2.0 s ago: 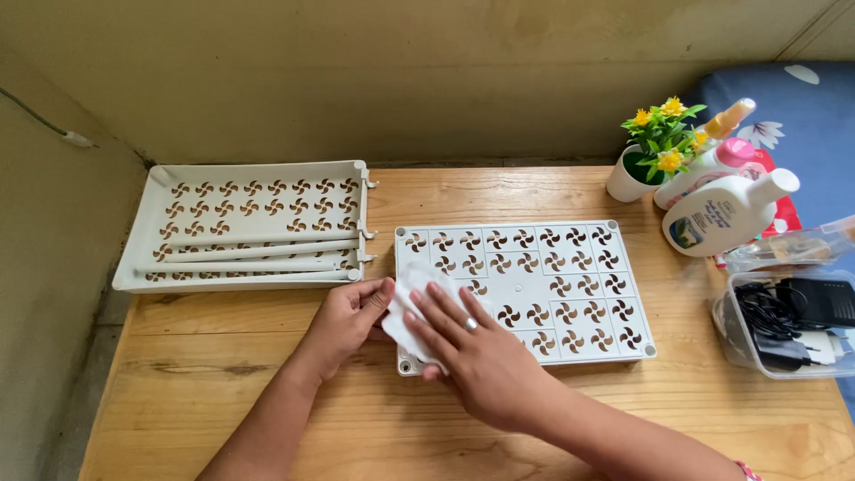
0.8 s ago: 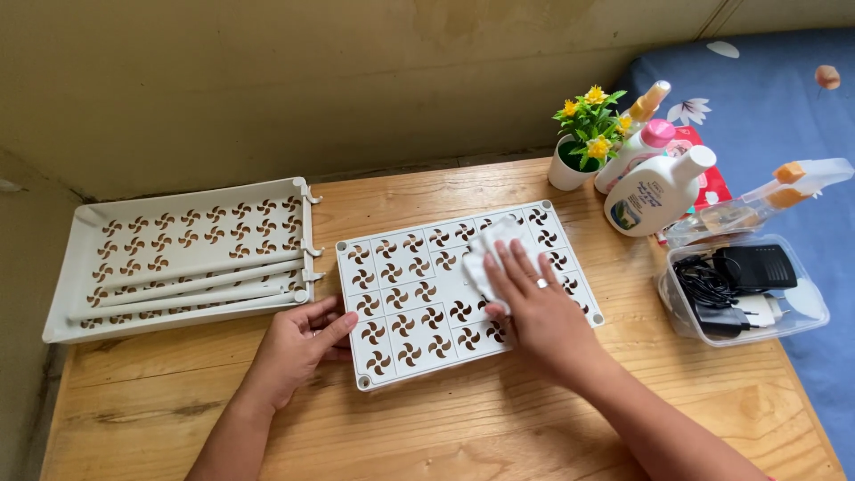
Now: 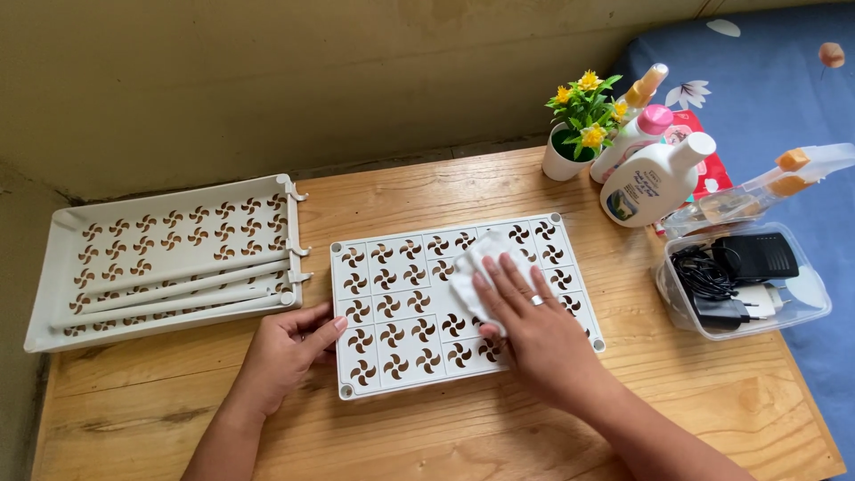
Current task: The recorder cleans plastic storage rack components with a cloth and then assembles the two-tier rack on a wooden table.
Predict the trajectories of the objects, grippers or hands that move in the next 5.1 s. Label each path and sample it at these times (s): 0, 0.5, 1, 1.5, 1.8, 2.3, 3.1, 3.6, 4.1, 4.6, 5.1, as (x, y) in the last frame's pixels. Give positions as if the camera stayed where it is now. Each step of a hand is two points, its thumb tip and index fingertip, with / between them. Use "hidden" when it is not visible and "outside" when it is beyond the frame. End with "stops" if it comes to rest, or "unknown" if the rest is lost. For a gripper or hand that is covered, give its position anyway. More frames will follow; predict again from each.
white perforated plastic tray: (462, 302) (463, 303) (465, 300) (469, 304) (469, 303) (466, 304) (462, 300) (472, 299) (468, 280) (472, 287) (453, 325)
white cleaning cloth: (486, 274) (497, 249) (534, 228) (412, 239) (362, 263) (374, 352) (566, 286) (579, 244) (644, 236) (627, 247) (590, 309)
left hand: (342, 323)/(336, 306) (344, 325)/(336, 305) (345, 326)/(338, 307) (352, 329)/(343, 308) (348, 324)/(340, 307) (343, 319)/(337, 307) (343, 321)/(331, 304) (352, 321)/(335, 305) (346, 321)/(334, 287) (329, 340)/(310, 300) (318, 353)/(317, 321)
right hand: (480, 328)/(477, 274) (484, 299)/(487, 249) (514, 264)/(521, 219) (403, 293)/(400, 242) (355, 315)/(348, 264) (385, 422)/(364, 358) (564, 337)/(560, 284) (564, 260)/(571, 226) (616, 255)/(623, 226) (616, 288)/(628, 244) (617, 335)/(594, 314)

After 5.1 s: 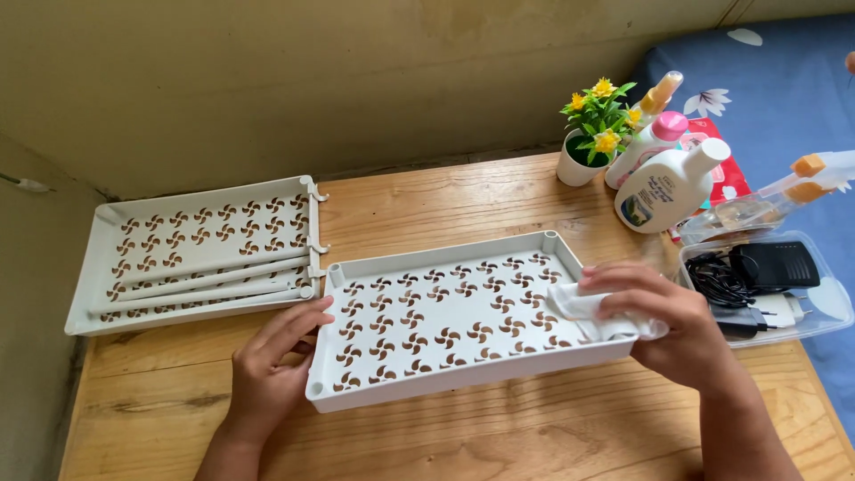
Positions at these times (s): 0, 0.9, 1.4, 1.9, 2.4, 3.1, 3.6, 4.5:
white cleaning cloth: (598, 310) (568, 310) (579, 294) (430, 322) (385, 298) (402, 285) (511, 271) (505, 328)
left hand: (331, 343)/(331, 312) (321, 347)/(339, 323) (331, 332)/(334, 299) (350, 335)/(334, 290) (348, 333)/(336, 290) (349, 336)/(335, 288) (348, 337)/(335, 289) (336, 330)/(329, 290)
right hand: (625, 337)/(601, 315) (595, 333)/(566, 317) (616, 315)/(566, 284) (411, 386)/(395, 333) (407, 344)/(354, 301) (389, 313)/(373, 270) (492, 288)/(488, 247) (456, 407)/(491, 313)

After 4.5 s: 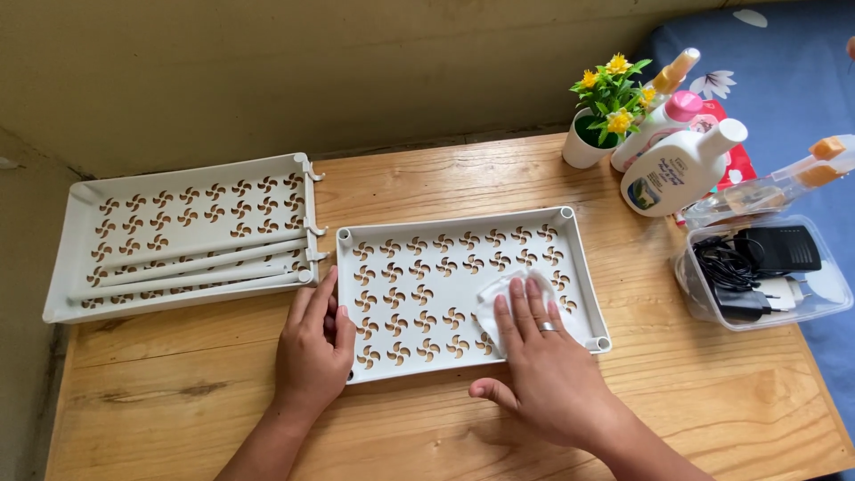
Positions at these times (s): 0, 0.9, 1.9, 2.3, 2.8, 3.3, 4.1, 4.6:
white cleaning cloth: (521, 307) (444, 312) (385, 283) (384, 272) (507, 255) (541, 289) (407, 320) (420, 315)
right hand: (471, 387)/(506, 293) (426, 400)/(436, 299) (352, 379)/(360, 279) (355, 336)/(361, 257) (473, 298)/(490, 233) (493, 341)/(531, 265) (377, 424)/(386, 317) (403, 414)/(404, 313)

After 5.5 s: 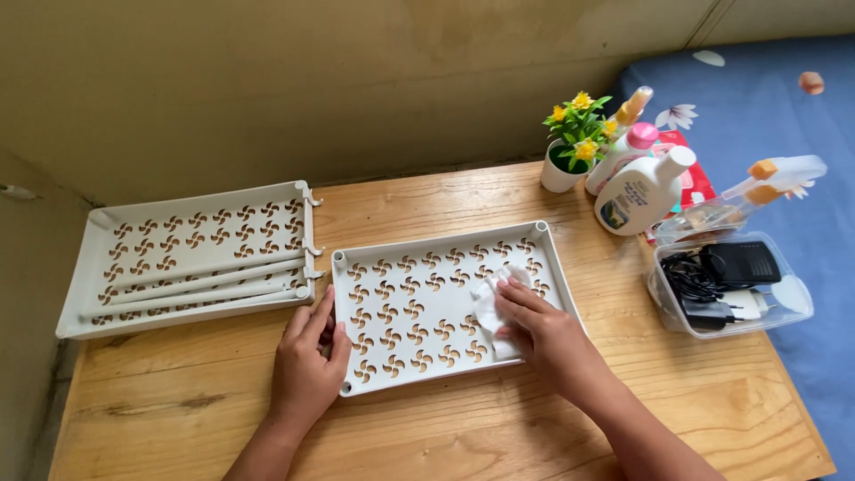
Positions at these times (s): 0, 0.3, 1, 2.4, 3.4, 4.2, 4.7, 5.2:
white cleaning cloth: (500, 307) (504, 285) (584, 246) (591, 252) stops
white plastic tube: (208, 269) (208, 269) (208, 269) (202, 270) (223, 158) (659, 117) (643, 129) (608, 138)
left hand: (343, 328)/(333, 287) (343, 327)/(332, 285) (349, 325)/(337, 284) (319, 302)/(317, 286) (321, 300)/(319, 282) (313, 304)/(309, 281) stops
right hand: (501, 333)/(497, 299) (510, 310)/(506, 294) (576, 267)/(577, 251) (302, 249)/(292, 241) (290, 210)/(284, 198) (602, 169)/(623, 147) (590, 179)/(609, 160) (570, 188)/(577, 176)

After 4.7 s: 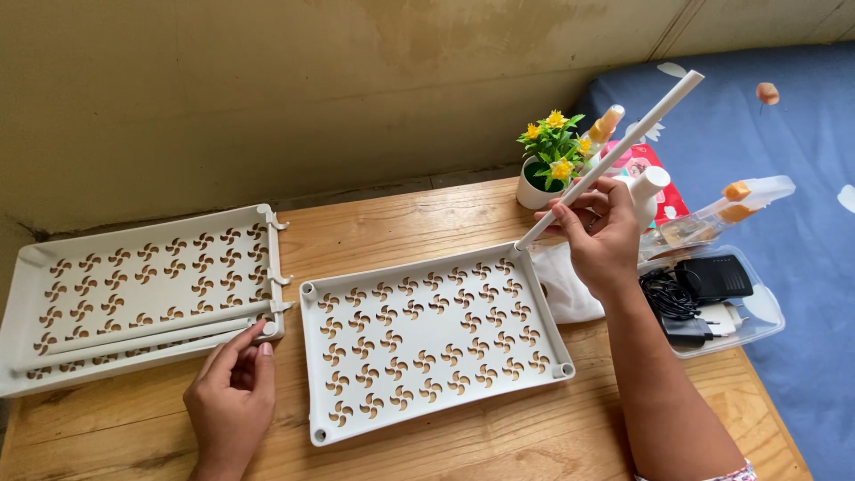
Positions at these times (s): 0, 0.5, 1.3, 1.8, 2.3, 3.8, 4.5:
white plastic tube: (609, 160) (574, 171) (576, 177) (569, 185) (525, 208) stops
white plastic tube: (158, 329) (158, 329) (158, 329) (158, 329) (182, 322) (130, 249) (188, 238)
left hand: (266, 348)/(261, 321) (265, 349)/(259, 321) (311, 364)/(265, 320) (301, 344)/(270, 316) (174, 334)/(173, 334) (85, 232)/(88, 220) (161, 222)/(156, 211)
right hand: (558, 207)/(577, 187) (538, 217)/(545, 205) (543, 220)/(536, 213) (538, 228)/(556, 201) (541, 287)/(545, 275) (521, 301)/(517, 280) (518, 304)/(515, 281)

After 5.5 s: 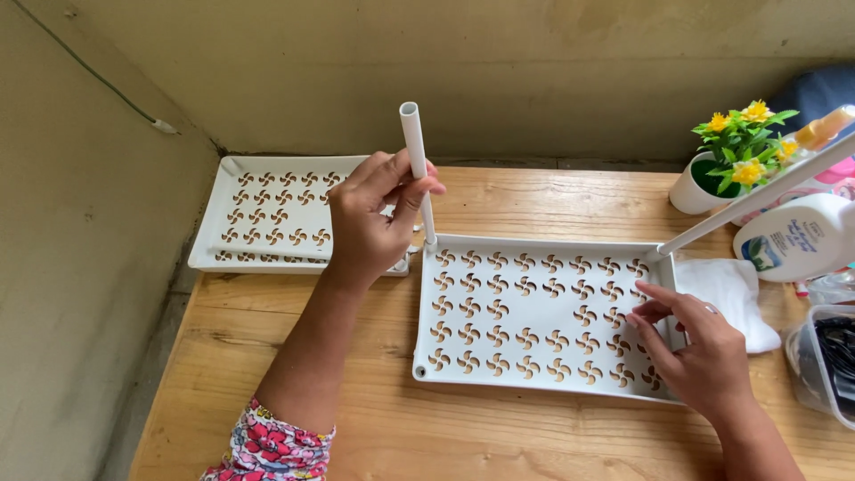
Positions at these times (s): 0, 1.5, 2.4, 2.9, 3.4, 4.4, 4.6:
white perforated plastic tray: (548, 314) (537, 294) (539, 279) (537, 276) (536, 275) (537, 263) (538, 260)
white plastic tube: (421, 178) (401, 150) stops
white plastic tube: (287, 251) (303, 263) (277, 212) (360, 249) (381, 274) (403, 258) (409, 246)
left hand: (434, 176)/(433, 159) (318, 263)/(324, 254) (284, 219)/(288, 205) (351, 242)/(365, 242) (369, 290)/(402, 306) (387, 245)/(406, 244) (380, 258)/(380, 243)
right hand: (636, 321)/(639, 284) (577, 373)/(576, 358) (577, 355)/(576, 336) (579, 353)/(576, 329) (578, 354)/(573, 330) (574, 334)/(571, 314) (575, 329)/(574, 311)

